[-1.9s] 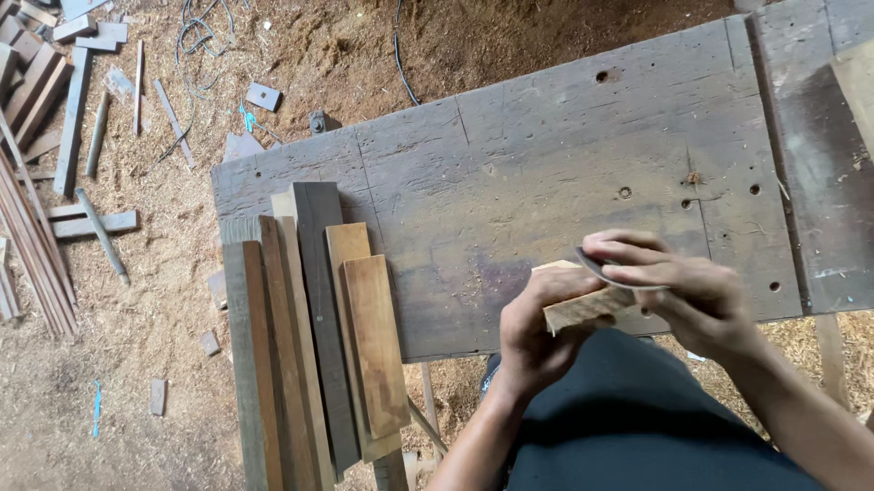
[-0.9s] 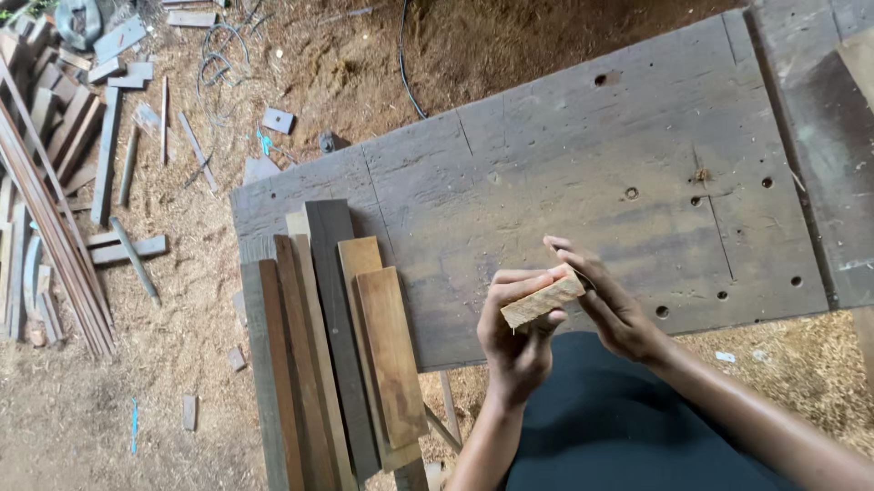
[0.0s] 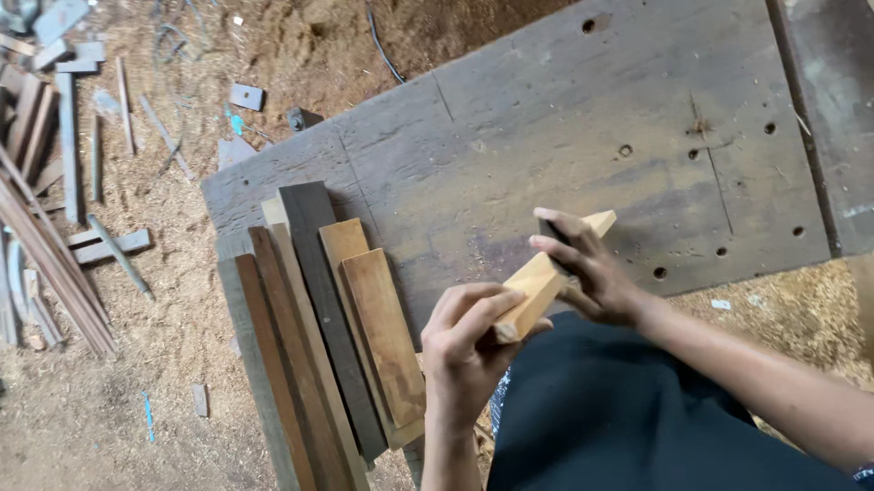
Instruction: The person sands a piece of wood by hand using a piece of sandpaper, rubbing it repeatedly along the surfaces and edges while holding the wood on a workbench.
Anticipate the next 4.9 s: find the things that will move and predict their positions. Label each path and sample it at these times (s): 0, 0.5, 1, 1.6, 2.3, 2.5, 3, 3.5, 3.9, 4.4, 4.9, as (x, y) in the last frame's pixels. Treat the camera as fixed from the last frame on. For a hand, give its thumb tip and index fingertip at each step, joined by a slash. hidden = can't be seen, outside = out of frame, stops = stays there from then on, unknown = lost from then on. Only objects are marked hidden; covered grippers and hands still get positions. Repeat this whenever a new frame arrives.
short light wooden slat: (549, 270) (564, 282) (556, 278) (563, 276) (566, 269) (563, 266) (574, 267) (569, 273) (549, 291) (582, 251) (635, 254)
dark sandpaper piece: (556, 245) (566, 289) (548, 295) (556, 275) (573, 247) (556, 266) (548, 286) (557, 263) (588, 240) (670, 233) hidden
left hand: (545, 328)/(515, 291) (567, 360)/(540, 328) (563, 358)/(530, 330) (563, 342)/(529, 320) (559, 332)/(523, 312) (554, 320)/(518, 305) (560, 314)/(529, 300) (550, 320)/(516, 307) (527, 364)/(507, 327) (462, 310)/(451, 291) (634, 264)/(632, 243)
right hand: (545, 288)/(532, 237) (586, 340)/(550, 287) (574, 326)/(529, 287) (586, 273)/(532, 268) (583, 225)/(559, 247) (589, 266)/(551, 270) (602, 299)/(553, 297) (587, 275)/(546, 268) (592, 255)/(583, 235) (661, 242)/(656, 219) (666, 251)/(652, 233)

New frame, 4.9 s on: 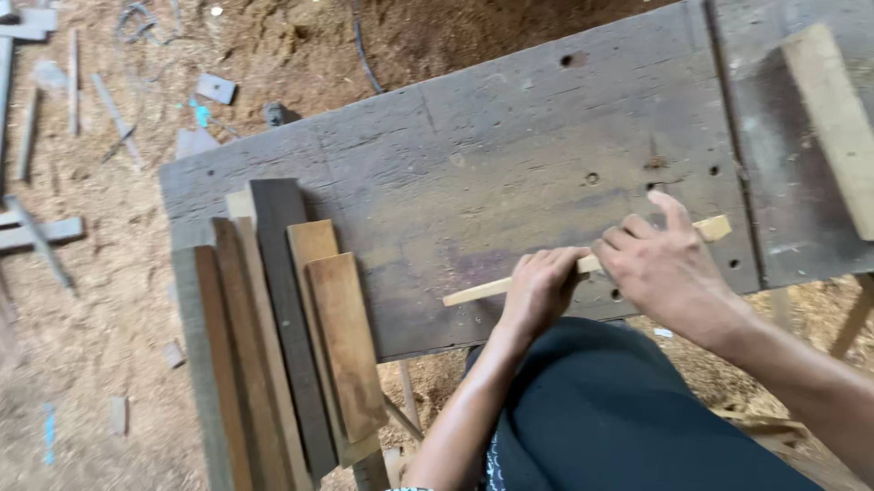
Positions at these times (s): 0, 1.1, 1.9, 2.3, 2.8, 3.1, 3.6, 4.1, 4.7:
short light wooden slat: (587, 262) (515, 287) (525, 293) (498, 284) (508, 319) (492, 289) (496, 281) (539, 299) (509, 294)
dark sandpaper piece: hidden (561, 326) (563, 347) (529, 324) (541, 291) (539, 321) (554, 327) (565, 282) (535, 274)
left hand: (587, 272)/(584, 253) (587, 347)/(577, 305) (581, 368)/(572, 332) (556, 331)/(558, 308) (548, 322)/(548, 301) (553, 304)/(556, 265) (569, 302)/(567, 279) (566, 317)/(545, 277) (540, 296)/(522, 266)
right hand: (615, 258)/(602, 243) (549, 391)/(511, 336) (561, 419)/(516, 364) (555, 393)/(495, 372) (581, 366)/(515, 351) (565, 371)/(507, 351) (582, 378)/(523, 377) (589, 327)/(540, 273) (544, 335)/(520, 249)

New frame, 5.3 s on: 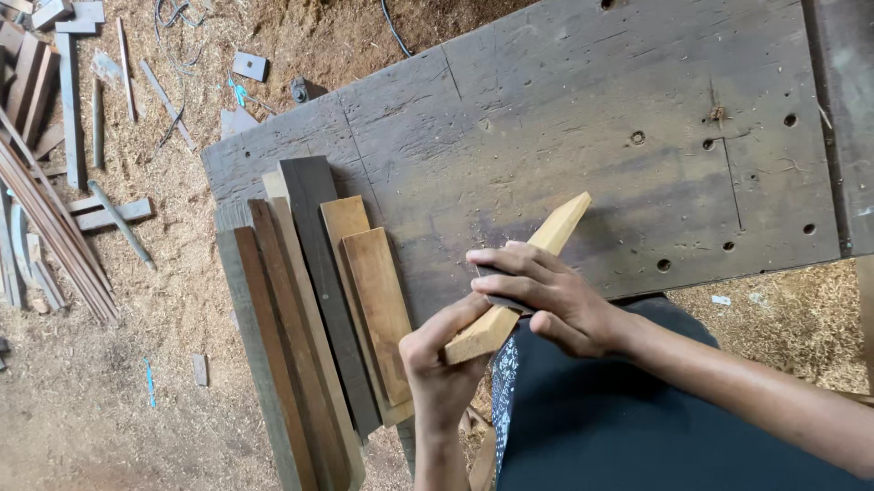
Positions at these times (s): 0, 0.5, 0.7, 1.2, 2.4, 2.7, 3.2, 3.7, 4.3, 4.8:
short light wooden slat: (526, 276) (516, 283) (510, 283) (516, 270) (580, 248) (577, 250) (581, 248) (581, 250) (583, 255) (579, 263)
dark sandpaper piece: (505, 289) (542, 266) (568, 234) (625, 231) (623, 233) (623, 226) (684, 205) (707, 212) (718, 226) (654, 187)
left hand: (497, 323)/(484, 296) (497, 336)/(479, 304) (481, 341)/(465, 312) (438, 313)/(413, 292) (512, 275)/(481, 244) (537, 283)/(533, 240) (538, 283)/(535, 242) (538, 285)/(537, 244) (536, 291)/(537, 249) (540, 297)/(541, 254)
right hand: (547, 323)/(494, 278) (530, 314)/(500, 260) (546, 269)/(538, 219) (617, 238)/(607, 222) (611, 245)/(618, 209) (609, 240)/(604, 220) (662, 225)/(668, 230) (699, 220)/(705, 204) (707, 238)/(706, 223) (621, 209)/(652, 154)

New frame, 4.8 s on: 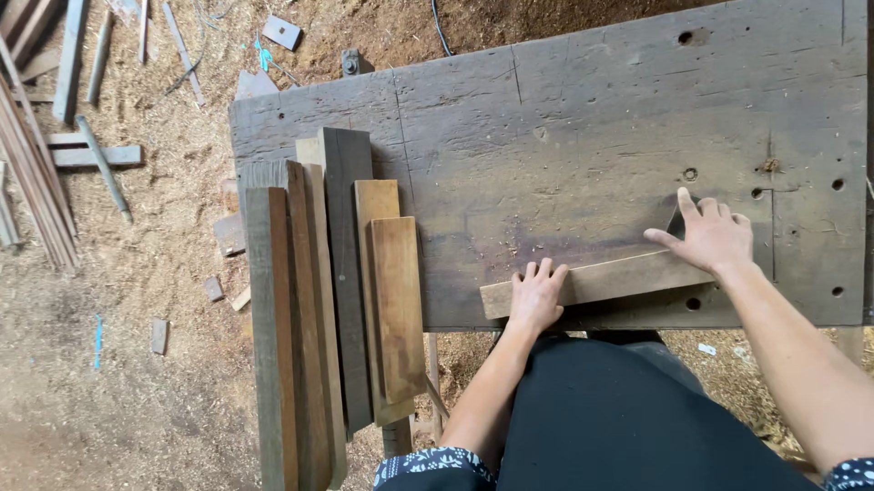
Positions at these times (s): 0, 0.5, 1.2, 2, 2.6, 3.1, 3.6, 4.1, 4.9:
short light wooden slat: (601, 281) (594, 288) (338, 337) (320, 305) (334, 369) stops
dark sandpaper piece: (680, 221) (664, 266) stops
left hand: (554, 308)/(564, 266) (547, 324)/(546, 278) (384, 378)/(342, 361) (375, 323)/(351, 298) (536, 362)/(535, 313) (719, 470)/(743, 422) outside outside outside
right hand: (648, 236)/(686, 189) (644, 307)/(631, 251) (396, 291)/(348, 277) (407, 302)/(381, 273) (567, 370)/(583, 333) (751, 487)/(804, 470) outside outside outside

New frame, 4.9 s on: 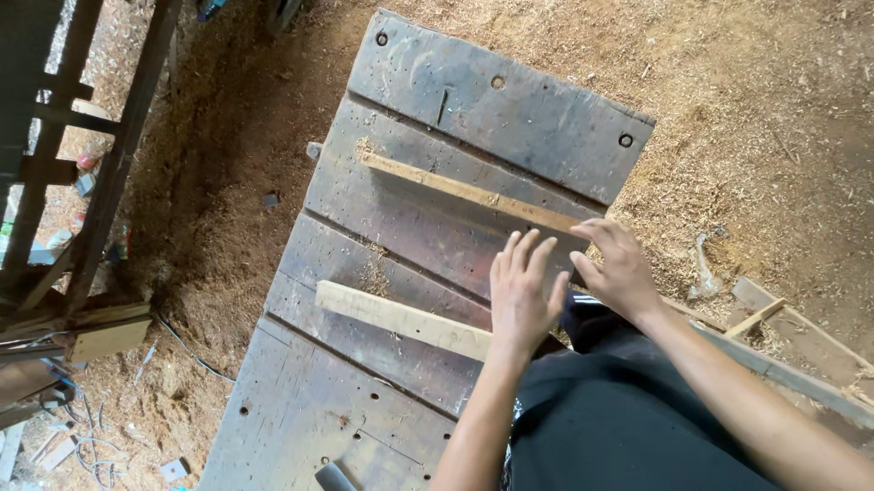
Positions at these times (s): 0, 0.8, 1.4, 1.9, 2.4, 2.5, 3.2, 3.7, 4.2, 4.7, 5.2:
dark sandpaper piece: (335, 477) (335, 477) (335, 477) (335, 477) (335, 477) (335, 477) (335, 477) (335, 477) (324, 437) outside outside
long light wooden slat: (489, 200) (511, 213) (553, 284) (504, 364) outside outside outside outside outside outside outside
left hand: (565, 274)/(550, 236) (544, 246)/(543, 207) (534, 296)/(531, 285) (493, 396)/(479, 373) outside outside outside outside outside outside outside
right hand: (573, 256)/(575, 231) (574, 244)/(572, 219) (605, 285)/(590, 263) (563, 337)/(536, 319) (487, 453)/(462, 441) (478, 478)/(454, 462) outside outside (334, 468)/(320, 434) outside outside

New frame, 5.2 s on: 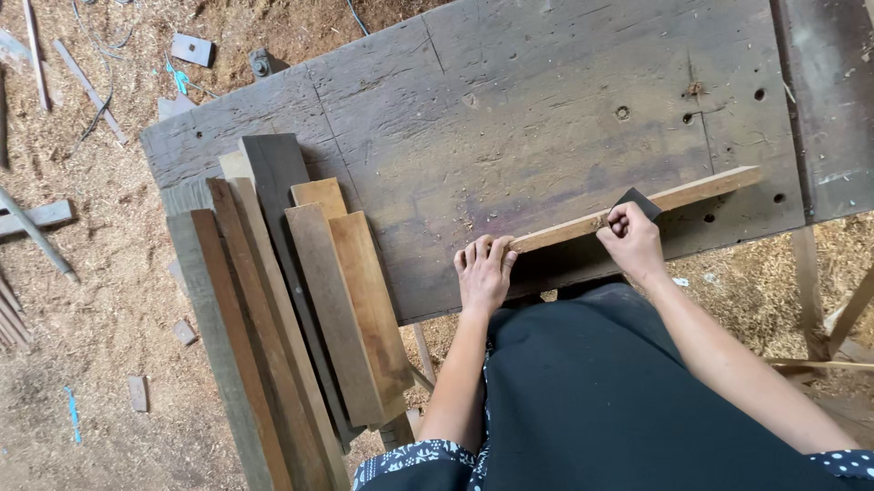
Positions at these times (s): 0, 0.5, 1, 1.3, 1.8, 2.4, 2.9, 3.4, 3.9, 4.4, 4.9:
dark sandpaper piece: (635, 209) (667, 200) (604, 210) (660, 199) (635, 199) (565, 217) (571, 227) (567, 226) (580, 222) (577, 225) (564, 232)
left hand: (515, 254)/(509, 240) (516, 255)/(509, 241) (519, 253)/(511, 238) (515, 252)/(510, 238) (512, 249)/(506, 234) (499, 257)/(507, 233) (538, 273)/(535, 227) stops
right hand: (602, 230)/(612, 222) (625, 215)/(628, 212) (574, 225)/(583, 241) (627, 207)/(635, 228) (601, 212)/(604, 228) (567, 251)/(573, 245) (576, 263)/(561, 198) (575, 249)/(560, 204) (586, 250)/(569, 192) (581, 248)/(571, 201) (556, 260)/(552, 210)

